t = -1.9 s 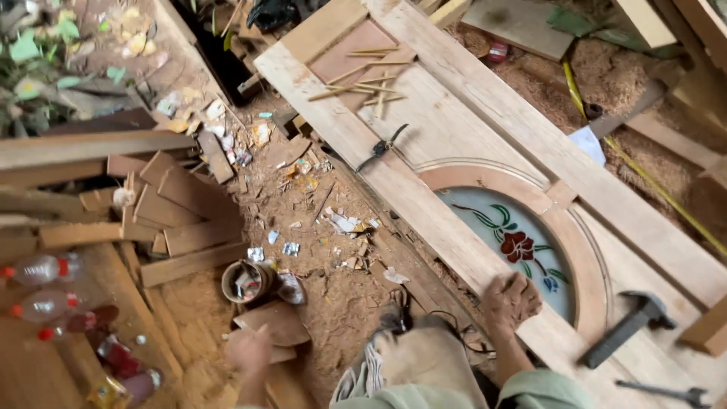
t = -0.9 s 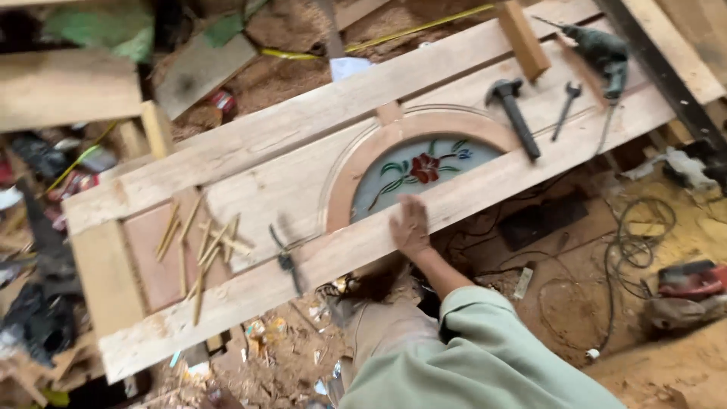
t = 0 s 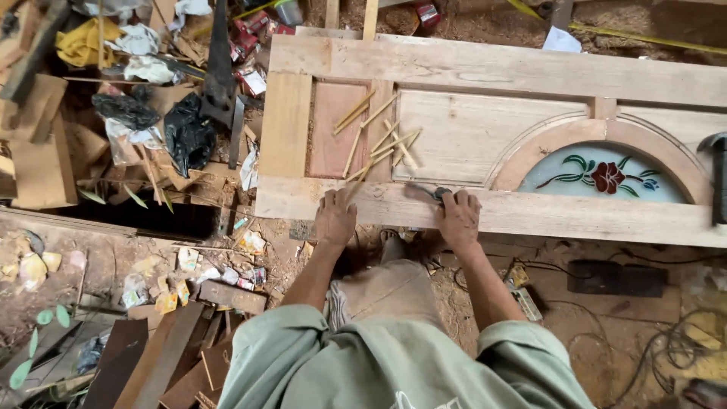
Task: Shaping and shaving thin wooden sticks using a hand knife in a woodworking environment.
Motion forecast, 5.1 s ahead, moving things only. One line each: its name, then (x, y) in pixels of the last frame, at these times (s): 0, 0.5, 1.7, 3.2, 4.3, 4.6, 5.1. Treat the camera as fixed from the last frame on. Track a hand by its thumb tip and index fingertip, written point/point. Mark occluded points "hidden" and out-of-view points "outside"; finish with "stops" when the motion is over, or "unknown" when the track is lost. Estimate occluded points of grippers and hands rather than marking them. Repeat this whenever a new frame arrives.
black metal spokeshave: (438, 195) (458, 204) (456, 216) (422, 243) (465, 266) (463, 240) (424, 226)
thin wooden stick: (357, 185) (381, 205) (375, 195) (412, 239) (416, 233) stops
left hand: (358, 208)/(348, 195) (377, 217)/(374, 214) (383, 204)/(384, 202) (407, 243)/(403, 241) (410, 241)/(408, 239) (412, 235)/(407, 240) (413, 232)/(407, 245)
right hand: (440, 211)/(445, 201) (455, 216)/(457, 214) (456, 225)/(456, 209) (399, 245)/(404, 241) (467, 269)/(463, 262) (461, 243)/(464, 236) (424, 233)/(424, 223)

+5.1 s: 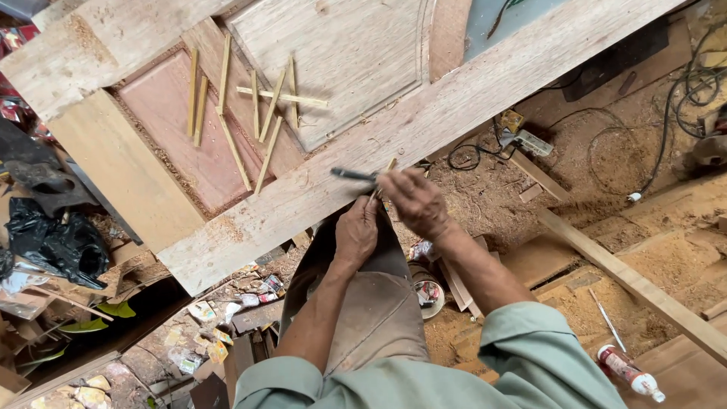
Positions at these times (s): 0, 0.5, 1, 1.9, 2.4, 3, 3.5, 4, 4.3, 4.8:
black metal spokeshave: (381, 180) (395, 159) (397, 158) (436, 121) (402, 159) (389, 169) (407, 156) (380, 186) (412, 146) (495, 80)
thin wooden stick: (382, 182) (379, 183) (380, 183) (381, 182) (383, 183) (383, 182) (386, 182) (386, 179) (383, 181) (402, 161)
left hand: (372, 195)/(376, 209) (370, 199)/(373, 205) (374, 199)/(373, 198) (371, 201)/(372, 201) (376, 199)/(373, 204) (374, 198)/(373, 208) (379, 197)/(376, 206) (378, 196)/(377, 201) (377, 199)/(377, 204) (399, 180)/(395, 181)
right hand: (386, 185)/(378, 174) (405, 165)/(398, 156) (399, 169)/(396, 157) (436, 142)/(426, 137) (405, 171)/(401, 161) (406, 175)/(395, 169) (410, 168)/(405, 161) (390, 191)/(383, 185) (416, 160)/(408, 151) (495, 88)/(497, 77)

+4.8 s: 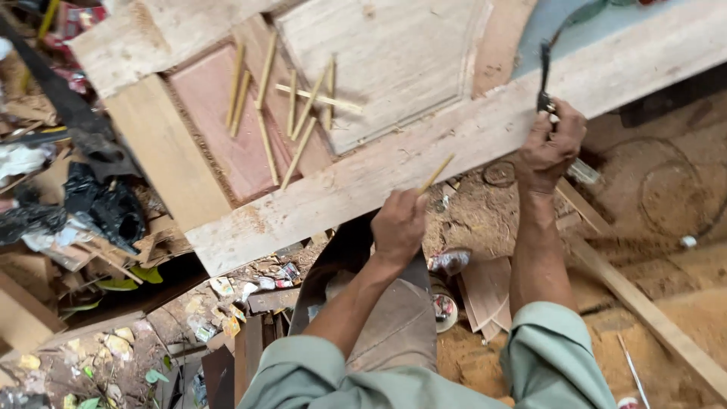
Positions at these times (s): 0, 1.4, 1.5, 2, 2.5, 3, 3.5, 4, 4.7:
black metal spokeshave: (545, 105) (547, 101) (545, 100) (548, 103) (549, 104) (550, 104) (551, 102) (524, 133) (412, 157)
thin wooden stick: (434, 176) (450, 108) stops
thin wooden stick: (298, 153) (350, 177) (362, 187) (377, 203) (390, 211) (418, 235) (394, 213) (389, 196) (387, 201)
left hand: (428, 195)/(423, 195) (347, 188)/(351, 187) (360, 196)/(367, 195) (373, 208)/(385, 209) (389, 220)/(392, 220) (408, 241)/(411, 232) (390, 220)/(395, 223) (385, 215)/(393, 216) (378, 217)/(382, 222)
right hand: (544, 113)/(549, 102) (539, 110)/(546, 101) (537, 111)/(547, 99) (544, 111)/(553, 96) (544, 115)/(551, 99) (543, 115)/(552, 102) (546, 115)/(551, 101) (517, 147)/(521, 133) (413, 174)/(407, 162)

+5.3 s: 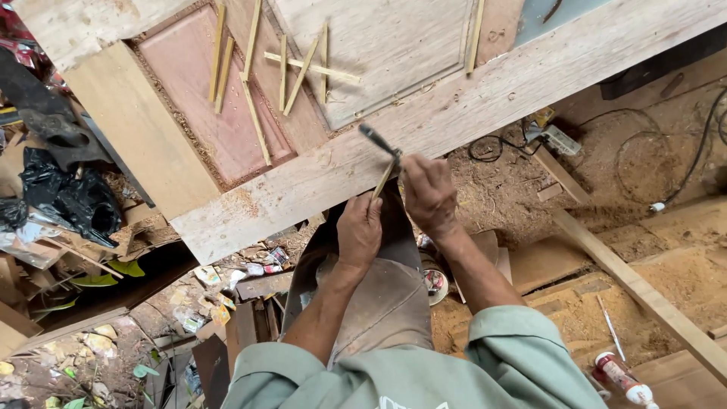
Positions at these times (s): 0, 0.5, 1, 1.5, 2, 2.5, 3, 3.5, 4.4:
black metal spokeshave: (400, 158) (384, 175) (395, 161) (404, 152) (399, 158) (398, 157) (399, 162) (420, 147) (506, 138)
thin wooden stick: (384, 178) (383, 181) (380, 189) (385, 181) (383, 183) (383, 181) (382, 185) (383, 182) (400, 166)
left hand: (377, 199)/(376, 197) (375, 198)/(372, 197) (381, 202)/(378, 199) (377, 202)/(376, 200) (380, 198)/(378, 196) (378, 194)/(379, 192) (378, 200)/(380, 200) (378, 201)/(375, 196) (389, 188)/(386, 186)
right hand: (401, 176)/(397, 162) (400, 184)/(387, 172) (400, 177)/(394, 164) (412, 168)/(402, 158) (406, 168)/(400, 157) (406, 163)/(399, 153) (408, 176)/(400, 165) (421, 156)/(420, 146) (503, 142)/(510, 131)

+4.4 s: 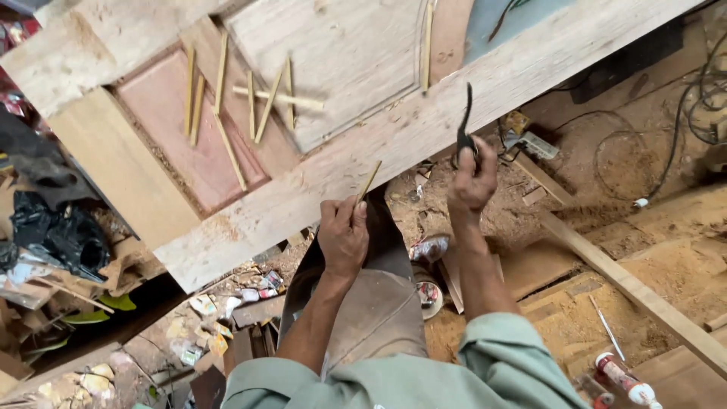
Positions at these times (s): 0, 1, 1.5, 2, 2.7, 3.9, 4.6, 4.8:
black metal spokeshave: (466, 148) (513, 138) (525, 99) (466, 129) (412, 187) (436, 188) (403, 180) (398, 189)
thin wooden stick: (369, 182) (426, 55) (429, 70) stops
thin wooden stick: (220, 74) (220, 74) (220, 74) (220, 74) (228, 77) (365, 200) (377, 222) (378, 229)
left hand: (361, 203)/(358, 201) (445, 84)/(434, 99) (311, 116)/(318, 132) (271, 123)/(256, 126) (263, 128)/(245, 120) (362, 212)/(371, 205) (375, 230)/(377, 225) (379, 234)/(381, 231)
right hand: (463, 152)/(469, 141) (521, 142)/(526, 136) (532, 98)/(534, 98) (469, 132)/(479, 121) (413, 194)/(418, 187) (440, 192)/(441, 187) (389, 191)/(408, 180) (382, 199)/(400, 188)

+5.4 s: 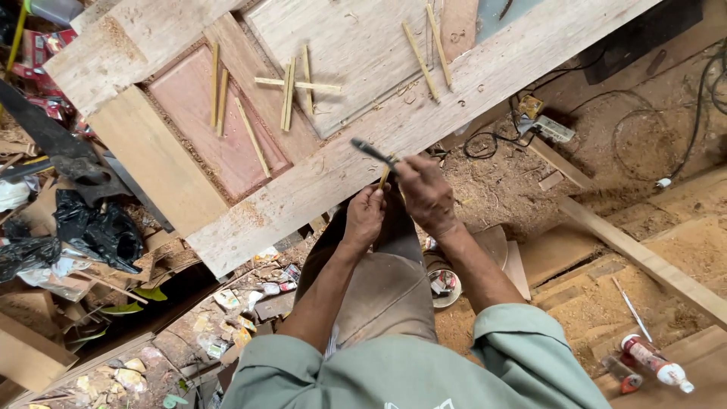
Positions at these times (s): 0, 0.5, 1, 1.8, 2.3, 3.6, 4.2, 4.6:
black metal spokeshave: (395, 165) (411, 134) (394, 152) (380, 180) (402, 149) (398, 154) (423, 130) (412, 141)
right hand: (397, 174)/(394, 164) (414, 148)/(405, 136) (404, 160)/(396, 151) (394, 182)/(383, 174) (408, 163)/(400, 153) (404, 169)/(399, 160) (426, 144)/(419, 137) (415, 157)/(406, 147)

